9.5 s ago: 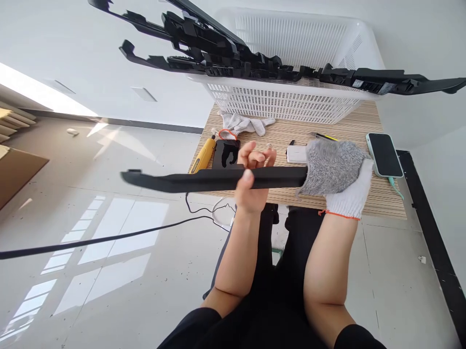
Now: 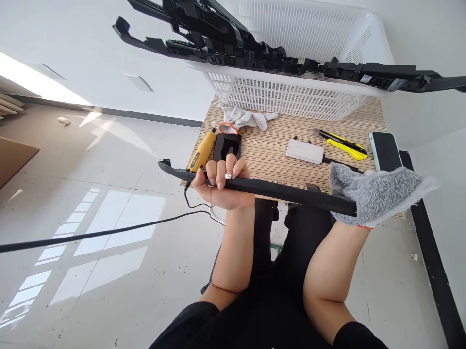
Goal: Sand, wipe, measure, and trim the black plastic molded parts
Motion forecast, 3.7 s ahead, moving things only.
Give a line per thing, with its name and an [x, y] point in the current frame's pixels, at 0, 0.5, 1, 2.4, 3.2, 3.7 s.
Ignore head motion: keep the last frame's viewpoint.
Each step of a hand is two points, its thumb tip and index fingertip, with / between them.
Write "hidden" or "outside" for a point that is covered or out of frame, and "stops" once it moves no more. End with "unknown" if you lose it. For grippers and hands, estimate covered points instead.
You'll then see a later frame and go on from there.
long black plastic trim piece: [273, 190] [268, 187] [280, 176] [315, 187] [334, 192] [331, 198]
gray wiping cloth: hidden hidden [337, 159] [336, 202] [303, 180] [304, 178]
left hand: [200, 164]/[215, 182] [191, 168]/[210, 183] [222, 166]/[237, 183] [275, 157]/[280, 166] [267, 153]/[273, 164] [259, 152]/[273, 158]

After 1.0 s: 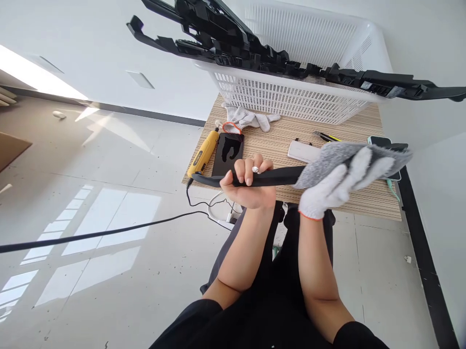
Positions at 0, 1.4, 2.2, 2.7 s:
long black plastic trim piece: [284, 175] [316, 188] [335, 193] [332, 198]
gray wiping cloth: [339, 161] [336, 202] [304, 181] [306, 179]
left hand: [229, 164]/[241, 181] [277, 157]/[283, 166] [270, 153]/[276, 164] [262, 152]/[276, 159]
right hand: [342, 171]/[364, 155] [325, 209]/[339, 196] [292, 185]/[283, 172] [277, 170]/[285, 170]

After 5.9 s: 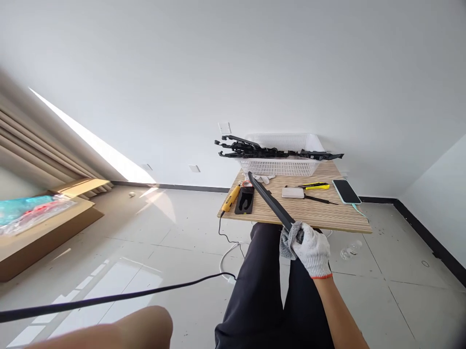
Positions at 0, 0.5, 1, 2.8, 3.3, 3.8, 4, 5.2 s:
long black plastic trim piece: [275, 206] [275, 204] [297, 178] [288, 168] [288, 182] [290, 177] [289, 177] [285, 166]
gray wiping cloth: [289, 239] [289, 240] [294, 209] [285, 182] [284, 151] [285, 139] [285, 137] [277, 168]
right hand: [291, 233]/[300, 224] [292, 233]/[302, 225] [301, 204]/[306, 203] [280, 193]/[284, 180] [281, 156]/[287, 147] [286, 139]/[290, 140] [286, 138]/[290, 137] [279, 173]/[283, 166]

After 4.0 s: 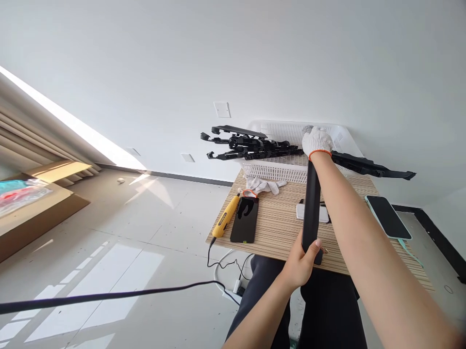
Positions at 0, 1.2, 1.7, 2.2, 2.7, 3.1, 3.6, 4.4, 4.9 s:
long black plastic trim piece: [312, 194] [310, 181] [309, 197] [307, 186] [308, 170] [307, 171] [310, 180] [310, 188] [313, 178]
gray wiping cloth: [307, 131] [297, 181] [295, 232] [298, 201] [306, 174] [305, 176] [305, 190] [295, 214] [313, 168]
left hand: [320, 237]/[320, 240] [327, 249]/[321, 230] unknown
right hand: [309, 134]/[314, 132] [300, 191]/[305, 177] [290, 246]/[302, 229] [293, 213]/[304, 197] [298, 190]/[308, 171] [296, 189]/[306, 171] [297, 206]/[307, 187] [294, 226]/[300, 210] [297, 177]/[303, 170]

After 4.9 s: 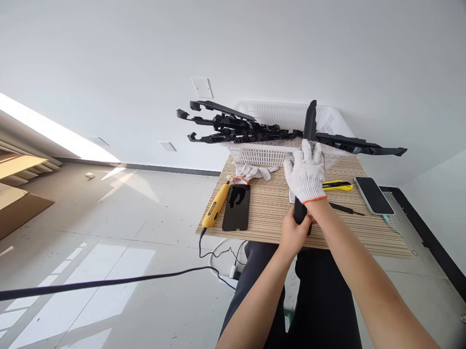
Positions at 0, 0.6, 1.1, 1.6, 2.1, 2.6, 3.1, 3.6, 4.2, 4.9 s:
long black plastic trim piece: [306, 160] [308, 174] [303, 164] [305, 169] [288, 170] [292, 170] [293, 172] [305, 174] [303, 170] [305, 169]
gray wiping cloth: [306, 150] [298, 124] [293, 180] [296, 202] [326, 196] [374, 238] [304, 220] [315, 234] [310, 237] [312, 235]
left hand: [313, 212]/[310, 214] [325, 233]/[318, 221] [326, 233]/[313, 205] [316, 222]/[312, 207] [329, 241]/[311, 216] [297, 211]/[309, 211] [292, 207]/[311, 215] [295, 208]/[311, 212] [300, 210]/[319, 216] [292, 208]/[310, 214]
right hand: [289, 161]/[295, 153] [297, 124]/[309, 112] [298, 186]/[301, 168] [300, 221]/[304, 200] [336, 186]/[328, 185] [413, 231]/[382, 205] [294, 241]/[291, 224] [323, 227]/[317, 220] [313, 235]/[322, 216] [310, 234]/[317, 220]

